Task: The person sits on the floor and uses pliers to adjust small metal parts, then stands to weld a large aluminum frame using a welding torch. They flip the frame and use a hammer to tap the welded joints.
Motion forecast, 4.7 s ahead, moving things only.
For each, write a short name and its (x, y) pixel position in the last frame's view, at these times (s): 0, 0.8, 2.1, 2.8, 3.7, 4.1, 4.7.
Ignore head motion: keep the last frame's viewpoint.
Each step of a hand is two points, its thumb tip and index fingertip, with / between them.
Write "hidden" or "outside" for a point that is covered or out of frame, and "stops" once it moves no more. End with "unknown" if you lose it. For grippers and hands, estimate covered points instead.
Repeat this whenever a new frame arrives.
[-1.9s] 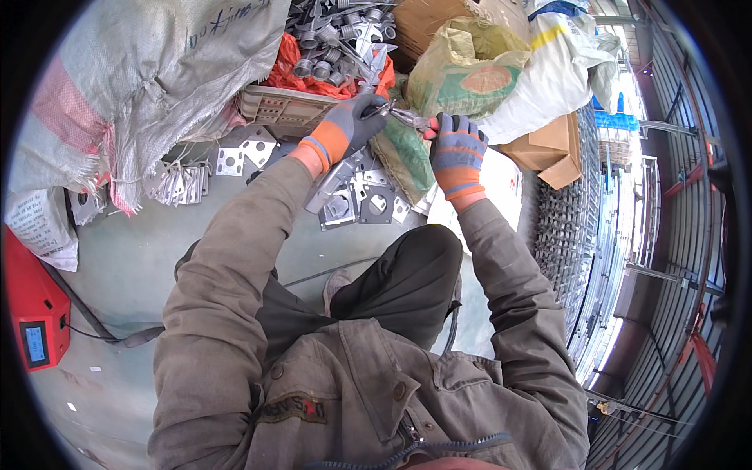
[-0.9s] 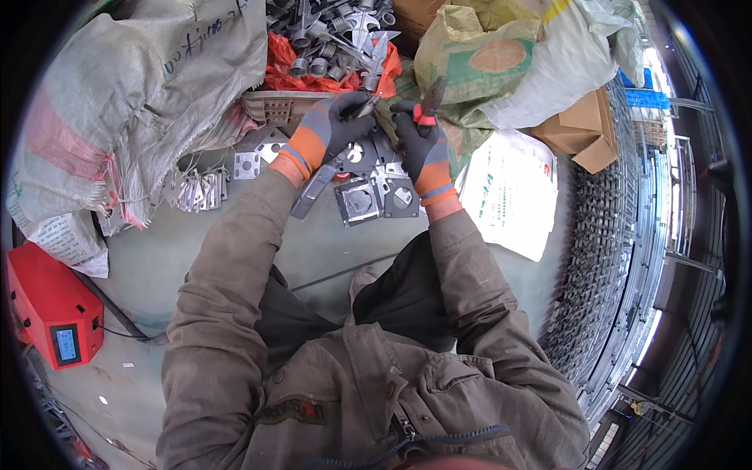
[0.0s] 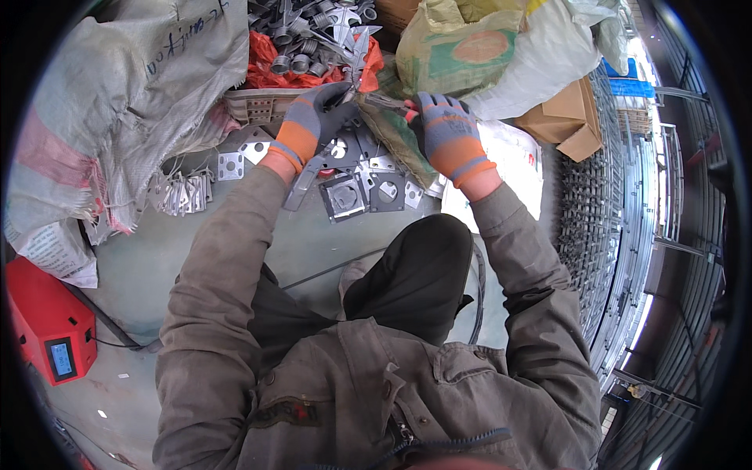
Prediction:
red-handled pliers: (408, 108) (415, 91) (435, 131) (427, 107) (420, 101) (425, 108) (439, 104)
welding torch with black cable: (341, 101) (356, 98) (377, 120) (363, 103) stops
flat steel wrench: (307, 179) (336, 181) (338, 197) (333, 185) (336, 181) stops
left hand: (354, 108)/(347, 88) (371, 100)/(361, 81) (376, 136)/(376, 104) (368, 116)/(366, 88) stops
right hand: (409, 117)/(419, 107) (431, 96)/(429, 81) (435, 149)/(439, 160) (442, 113)/(441, 92) (436, 108)/(440, 95) (436, 119)/(443, 112) (455, 111)/(452, 91)

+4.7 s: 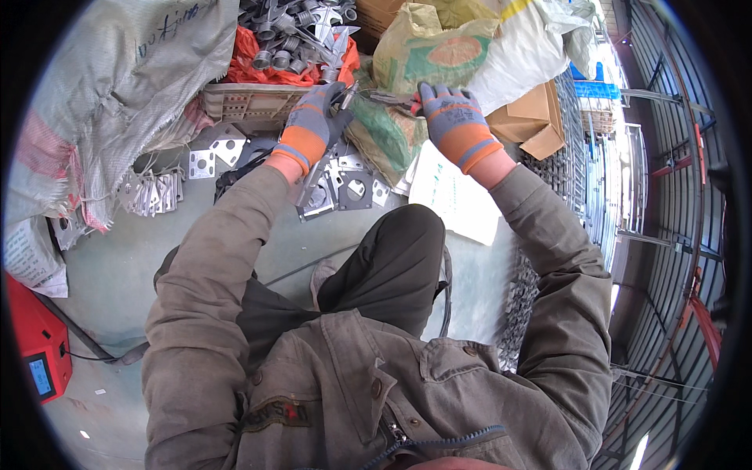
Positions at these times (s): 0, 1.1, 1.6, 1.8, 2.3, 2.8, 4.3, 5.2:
red-handled pliers: (414, 103) (407, 96) (408, 96) (408, 94) (406, 115) (362, 148) (320, 149) (325, 138)
welding torch with black cable: (345, 101) (350, 104) (353, 101) (354, 97) (349, 108) (286, 111) (274, 118) (284, 118)
flat steel wrench: (314, 179) (310, 181) (313, 179) (313, 177) (304, 181) hidden hidden (254, 169)
left hand: (349, 113)/(342, 86) (358, 114)/(355, 92) (359, 112)/(355, 92) (359, 109)/(353, 86) (353, 122)/(342, 89) (285, 119)/(286, 105) (270, 120)/(274, 104) (293, 125)/(286, 117)
right hand: (429, 111)/(427, 92) (424, 98)/(415, 72) (424, 98)/(416, 70) (428, 100)/(418, 74) (404, 129)/(415, 128) (362, 162)/(334, 157) (324, 171)/(290, 164) (320, 150)/(286, 146)

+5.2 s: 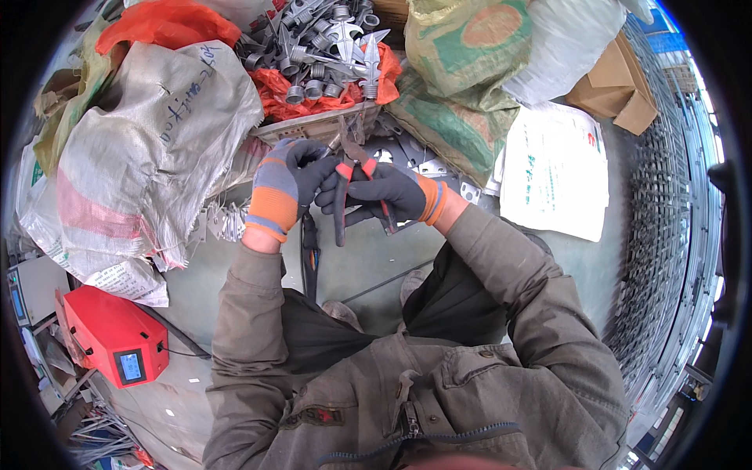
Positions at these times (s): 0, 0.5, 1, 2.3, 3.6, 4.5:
red-handled pliers: (356, 170) (356, 168) (354, 176) (356, 186) (372, 190) (375, 208)
welding torch with black cable: (320, 155) (321, 161) (318, 165) (321, 171) (337, 176) (340, 187)
flat steel wrench: (301, 209) (294, 209) (286, 214) (283, 213) (302, 210) hidden
left hand: (328, 161)/(323, 152) (320, 172)/(318, 161) (314, 181)/(313, 173) (312, 187)/(315, 180) (333, 188)/(330, 179) (330, 204)/(326, 198)
right hand: (350, 186)/(322, 185) (354, 182)/(327, 182) (354, 187)/(332, 194) (338, 201)/(356, 213) (361, 201)/(354, 219) (363, 220)/(375, 237)

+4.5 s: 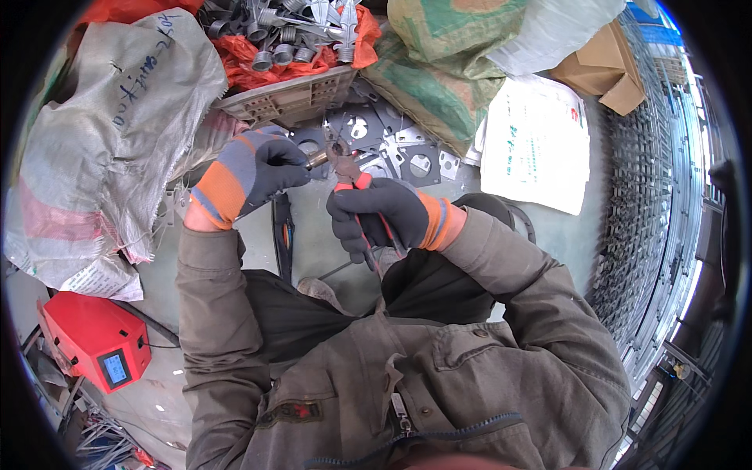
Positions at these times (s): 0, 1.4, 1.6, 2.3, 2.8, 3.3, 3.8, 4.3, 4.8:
red-handled pliers: (353, 183) (390, 114) (410, 85) (348, 126) (378, 100) (357, 104) (330, 121) (354, 100) (347, 110)
welding torch with black cable: (313, 161) (283, 119) (309, 113) (307, 122) (289, 105) (310, 114) (309, 106) (305, 110) (283, 104)
left hand: (302, 180)/(297, 173) (280, 117)/(276, 108) (300, 126)/(295, 118) (321, 131)/(314, 116) (287, 117)/(283, 111) (305, 125)/(299, 117) (296, 129)/(294, 119) (302, 126)/(295, 120) (278, 112)/(273, 106)
right hand: (339, 197)/(353, 216) (346, 145)/(345, 127) (357, 112)/(373, 61) (341, 132)/(348, 113) (339, 110)/(354, 115) (320, 114)/(334, 124) (335, 123)/(337, 111) (327, 110)/(329, 122) (337, 118)/(346, 115)

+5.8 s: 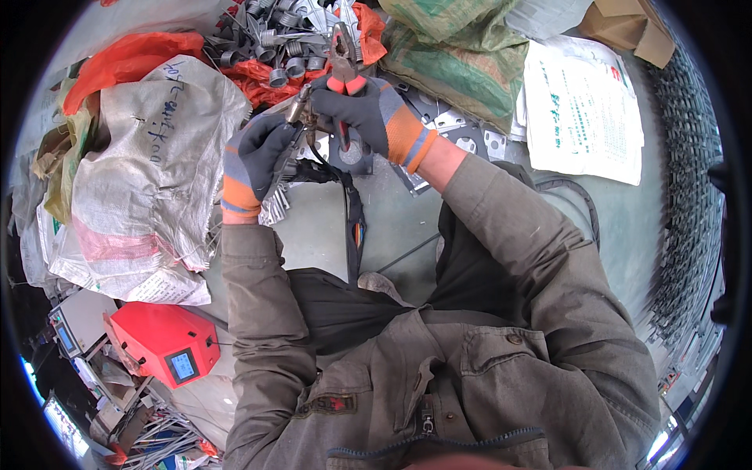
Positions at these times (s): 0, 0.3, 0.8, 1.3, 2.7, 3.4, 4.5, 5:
red-handled pliers: (345, 83) (345, 85) (348, 91) (349, 91) (403, 131) (473, 82) (470, 82) (462, 82)
welding torch with black cable: (295, 115) (294, 118) (296, 122) (299, 121) (334, 111) (395, 107) (412, 100) (409, 97)
flat steel wrench: (283, 164) (281, 168) (281, 171) (284, 172) hidden hidden hidden (384, 186)
left hand: (288, 133)/(287, 125) (285, 136)/(286, 129) (286, 140)/(286, 134) (290, 141)/(289, 134) (338, 125)/(328, 127) (397, 120)/(384, 118) (418, 115)/(400, 110) (413, 109)/(400, 77)
right hand: (317, 96)/(317, 103) (318, 101)/(318, 112) (324, 95)/(318, 113) (325, 99)/(322, 117) (396, 151)/(407, 155) (480, 92)/(491, 62) (483, 91)/(499, 71) (482, 89)/(491, 69)

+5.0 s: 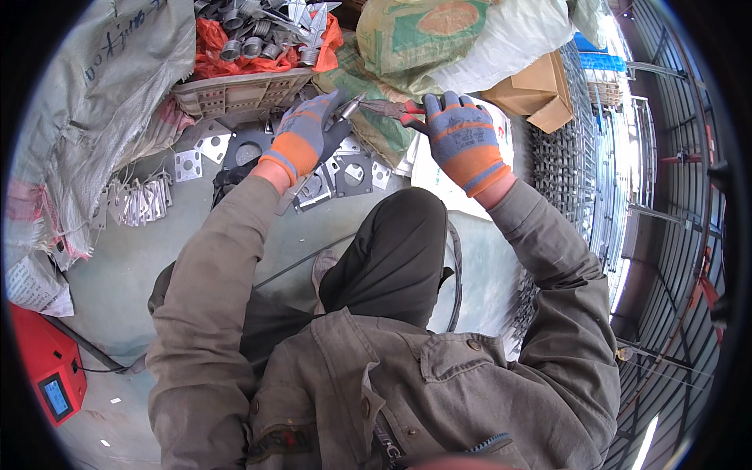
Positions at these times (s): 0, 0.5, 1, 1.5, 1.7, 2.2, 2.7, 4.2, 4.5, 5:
red-handled pliers: (405, 112) (405, 108) (403, 112) (422, 92) (414, 90) (409, 84) (407, 87) (282, 178) (270, 208) hidden
welding torch with black cable: (344, 112) (343, 108) (338, 100) (342, 99) (343, 96) (341, 94) (343, 93) (198, 98) (187, 104) (193, 98)
left hand: (345, 124)/(344, 92) (339, 116)/(342, 88) (340, 114)/(336, 86) (338, 110)/(341, 80) (340, 109)/(344, 79) (343, 105)/(349, 79) (343, 105)/(345, 77) (196, 82)/(202, 55) (199, 76)/(195, 63) (187, 73)/(188, 64)
right hand: (420, 122)/(433, 108) (419, 118)/(433, 106) (410, 135)/(419, 145) (432, 104)/(438, 76) (429, 98)/(429, 63) (426, 90)/(420, 52) (415, 99)/(430, 83) (276, 195)/(287, 190) (273, 219)/(282, 211) (225, 160)/(238, 128)

